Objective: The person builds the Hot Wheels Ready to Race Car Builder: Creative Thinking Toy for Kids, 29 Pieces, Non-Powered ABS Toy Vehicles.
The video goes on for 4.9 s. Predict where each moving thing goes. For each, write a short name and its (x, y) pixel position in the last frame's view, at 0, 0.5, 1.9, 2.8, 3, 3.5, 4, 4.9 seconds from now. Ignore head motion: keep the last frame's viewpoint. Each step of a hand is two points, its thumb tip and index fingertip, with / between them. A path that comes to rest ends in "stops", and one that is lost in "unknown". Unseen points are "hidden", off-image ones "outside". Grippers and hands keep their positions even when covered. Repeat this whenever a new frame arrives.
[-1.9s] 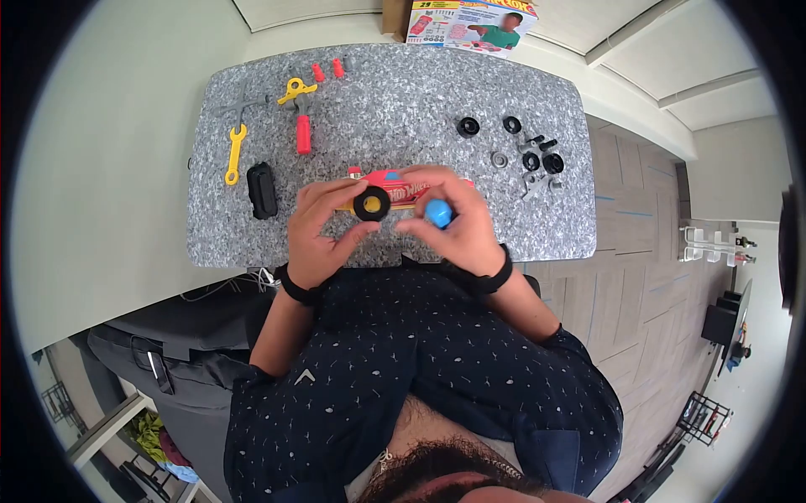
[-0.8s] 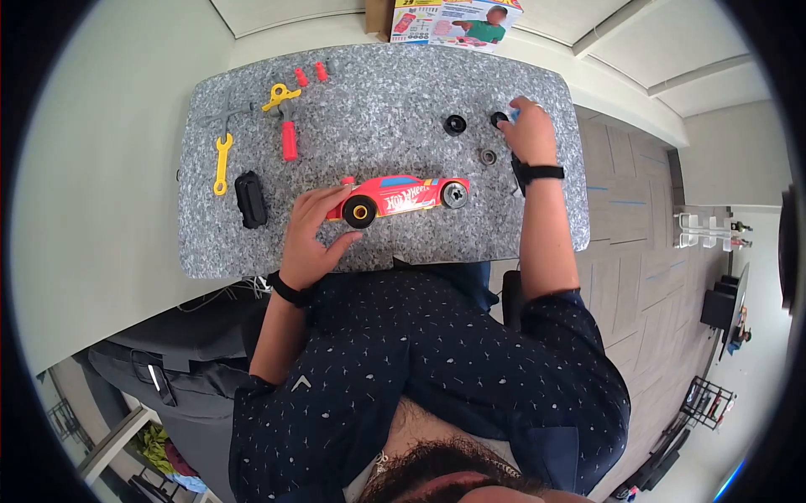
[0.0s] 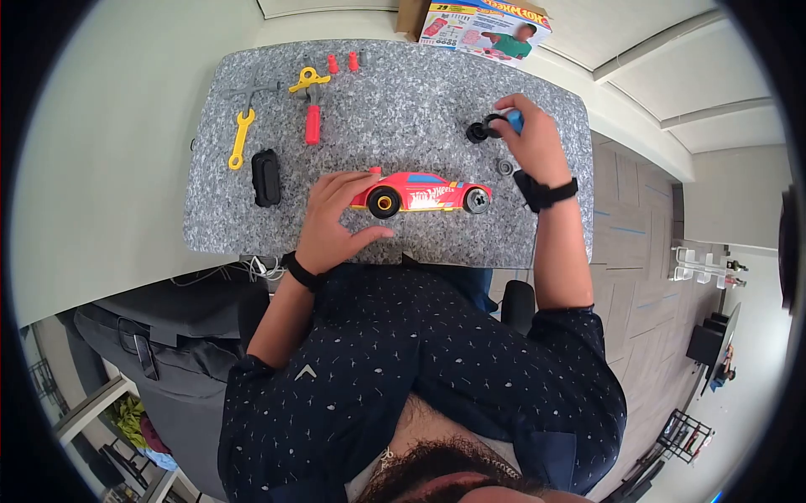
blue-handled screwdriver: (514, 121) (398, 191) (406, 194) (554, 153) (564, 151) (451, 214) (478, 196) (402, 190)
black wheel cover: (495, 124) (383, 201) (382, 202) (392, 203) (394, 202) (396, 203) (397, 205) (389, 205)
black screw: (545, 150) (545, 150) (545, 150) (545, 150) (551, 146) (402, 202) (390, 201) (383, 201)
left hand: (386, 230)/(378, 176) (386, 228)/(376, 169) (379, 222)/(380, 174) (389, 233)/(388, 175) (383, 225)/(376, 169) (398, 219)/(393, 176) (394, 214)/(402, 183) (389, 206)/(390, 177)
right hand: (498, 123)/(499, 111) (392, 197)/(382, 183) (387, 217)/(389, 190) (545, 152)/(550, 142) (554, 149)/(558, 142) (408, 219)/(408, 196) (512, 201)/(475, 167) (408, 195)/(389, 172)

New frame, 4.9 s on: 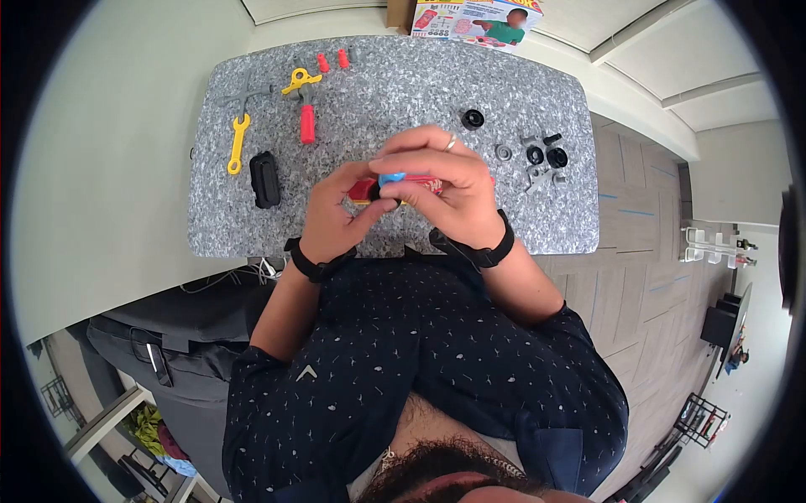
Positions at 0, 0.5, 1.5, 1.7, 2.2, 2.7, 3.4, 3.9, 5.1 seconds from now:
red and yellow toy car: (418, 187) (419, 187) (421, 190) (421, 189) (422, 190) (423, 188) (430, 161) (421, 187) (411, 193)
blue-handled screwdriver: (392, 180) (383, 177) (382, 183) (391, 181) (384, 175) (559, 181) (512, 197) (499, 194) (478, 122)
black wheel cover: (383, 196) (387, 201) (387, 202) (386, 201) (382, 201) (375, 189) (364, 172) hidden hidden
left hand: (384, 198)/(383, 169) (378, 196)/(376, 158) (377, 198)/(376, 154) (386, 198)/(381, 156) (394, 216)/(390, 172) (432, 214)/(455, 171) (419, 186)/(401, 139) (388, 212)/(392, 172) (372, 219)/(378, 184)
right hand: (399, 185)/(377, 162) (386, 185)/(377, 164) (385, 194)/(373, 172) (390, 190)/(376, 167) (386, 195)/(374, 171) (558, 161)/(563, 142) (480, 198)/(490, 171) (475, 196)/(480, 170) (474, 132)/(463, 107)

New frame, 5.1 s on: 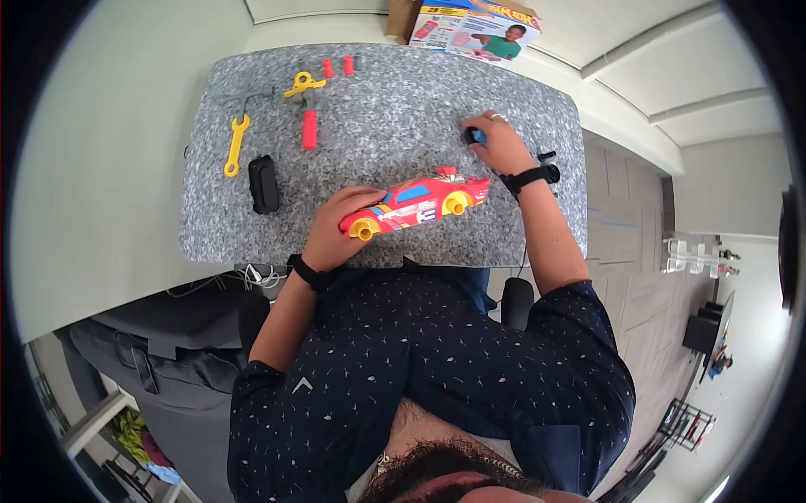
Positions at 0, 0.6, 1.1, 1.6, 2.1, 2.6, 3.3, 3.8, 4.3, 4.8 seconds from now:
blue-handled screwdriver: (479, 137) (390, 246) (512, 182) (511, 167) (401, 224) (395, 234) (534, 189) (574, 203) (542, 178) (487, 196)
small black wheel: (470, 135) (352, 241) (360, 232) (358, 229) (359, 233) (357, 238) (363, 233) (366, 231) stops
gray hubcap ring: (500, 168) (500, 168) (500, 168) (450, 191) (367, 232) (367, 235) (367, 232) stops
gray screw: (525, 156) (525, 156) (525, 156) (525, 156) (525, 156) (525, 156) (525, 156) (525, 156) (525, 156) (458, 184)
left hand: (375, 230)/(383, 195) (378, 234)/(378, 196) (376, 235)/(378, 194) (381, 239)/(382, 194) (380, 237)/(385, 199) (384, 252)/(383, 202) (383, 238)/(384, 198) (385, 240)/(385, 200) (384, 242)/(383, 196) (379, 237)/(383, 200)
right hand: (474, 147)/(465, 122) (369, 260)/(370, 241) (494, 175)/(498, 162) (498, 169)/(504, 155) (371, 232)/(379, 217) (371, 246)/(370, 221) (513, 175)/(525, 164) (557, 199)/(570, 190) (527, 174)/(533, 158) (449, 196)/(440, 175)

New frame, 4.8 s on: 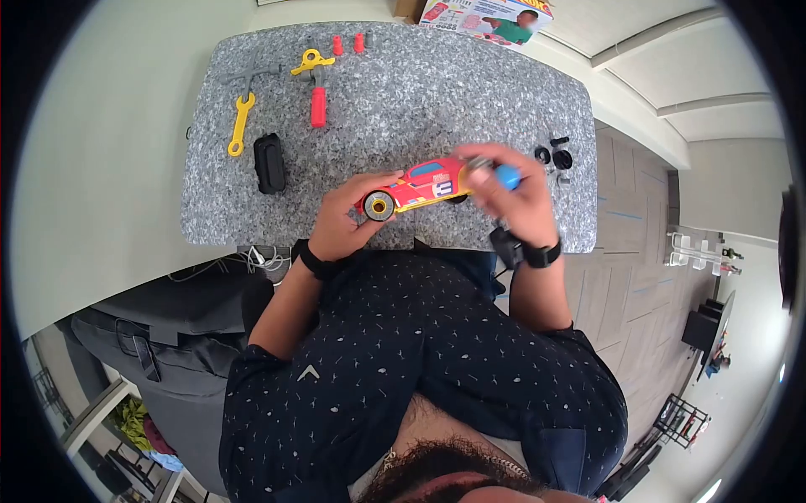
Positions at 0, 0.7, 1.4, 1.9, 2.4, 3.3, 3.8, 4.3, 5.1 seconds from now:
red and yellow toy car: (426, 184) (423, 193) (446, 184) (460, 182) (455, 179) (451, 179) (430, 186) (425, 190) (418, 188)
blue-handled screwdriver: (506, 177) (453, 205) (392, 218) (396, 205) (395, 206) (397, 206) (540, 162) (495, 197) (582, 155)
small black wheel: (379, 206) (387, 215) (379, 214) hidden hidden hidden (371, 201) (354, 193) (354, 192)
gray hubcap ring: (379, 206) (387, 215) hidden hidden hidden hidden (369, 202) (353, 192) (352, 192)
gray screw: (477, 163) (388, 216) hidden hidden hidden hidden (368, 203) (352, 192) (351, 192)
left hand: (391, 218)/(397, 179) (390, 222)/(403, 188) (402, 228)/(400, 185) (398, 213)/(395, 186) (386, 210)/(386, 195) (397, 218)/(393, 183) (388, 204)/(396, 169) (441, 212)/(459, 164) (442, 206)/(455, 166)
right hand: (468, 176)/(458, 154) (438, 213)/(425, 183) (389, 237)/(358, 202) (398, 221)/(372, 183) (385, 225)/(367, 184) (392, 221)/(367, 182) (516, 162)/(518, 130) (470, 203)/(478, 177) (567, 160)/(572, 138)

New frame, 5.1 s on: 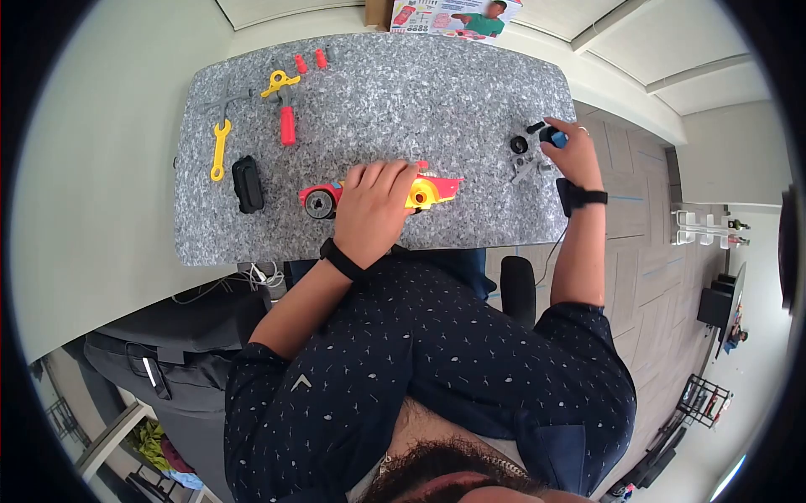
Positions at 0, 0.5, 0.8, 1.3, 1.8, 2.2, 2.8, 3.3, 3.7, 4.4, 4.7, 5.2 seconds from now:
blue-handled screwdriver: (559, 138) (456, 204) (496, 190) (522, 144) (513, 146) (443, 185) (449, 193) (522, 144) (527, 128) (452, 181) (458, 185) (453, 175)
large black wheel: (549, 135) (422, 195) (421, 195) (421, 195) (422, 194) (418, 196) hidden hidden hidden hidden hidden hidden
black wheel cover: (519, 145) (519, 145) (519, 145) (519, 145) (489, 143) (420, 195) stops
black screw: (534, 127) (534, 127) (534, 127) (534, 127) (534, 127) (534, 127) (534, 127) (534, 127) (517, 121) (416, 198) (420, 192) (422, 194)
left hand: (410, 208)/(415, 165) (404, 204)/(412, 158) (401, 205)/(415, 158) (435, 221)/(415, 159) (420, 215)/(417, 161) (423, 215)/(417, 161) (421, 213)/(417, 160) (422, 216)/(416, 161) (424, 218)/(415, 162) (423, 217)/(419, 162) (428, 216)/(414, 155) (432, 216)/(415, 162)
right hand: (543, 146)/(546, 122) (423, 222)/(429, 185) (460, 194)/(473, 159) (509, 156)/(519, 135) (493, 146)/(494, 136) (425, 194)/(424, 177) (425, 208)/(420, 182) (502, 138)/(523, 122) (501, 125)/(509, 111) (420, 185)/(412, 191) (429, 184)/(421, 173) (480, 163)/(439, 159)

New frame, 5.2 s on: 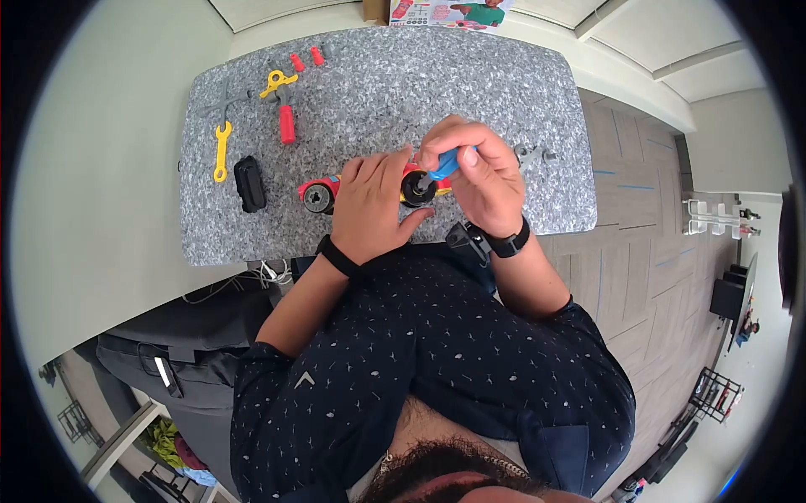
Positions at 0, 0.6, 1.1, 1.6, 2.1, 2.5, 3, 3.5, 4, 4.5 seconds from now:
blue-handled screwdriver: (443, 166) (427, 162) (439, 163) (426, 168) (429, 167) (426, 168) (427, 171) (434, 166) (430, 171) (438, 167)
left hand: (431, 210)/(411, 155) (434, 195)/(413, 157) (429, 193)/(415, 179) (426, 191)/(416, 178) (422, 190)/(417, 175) (420, 190)/(418, 176) (425, 210)/(425, 168) stops
right hand: (471, 152)/(428, 150) (413, 179)/(412, 147) (441, 170)/(438, 150) (424, 187)/(433, 164) (429, 177)/(428, 156) (422, 186)/(423, 159) (423, 186)/(419, 154) (421, 185)/(435, 151) (418, 194)/(434, 158) (418, 188)/(446, 156)

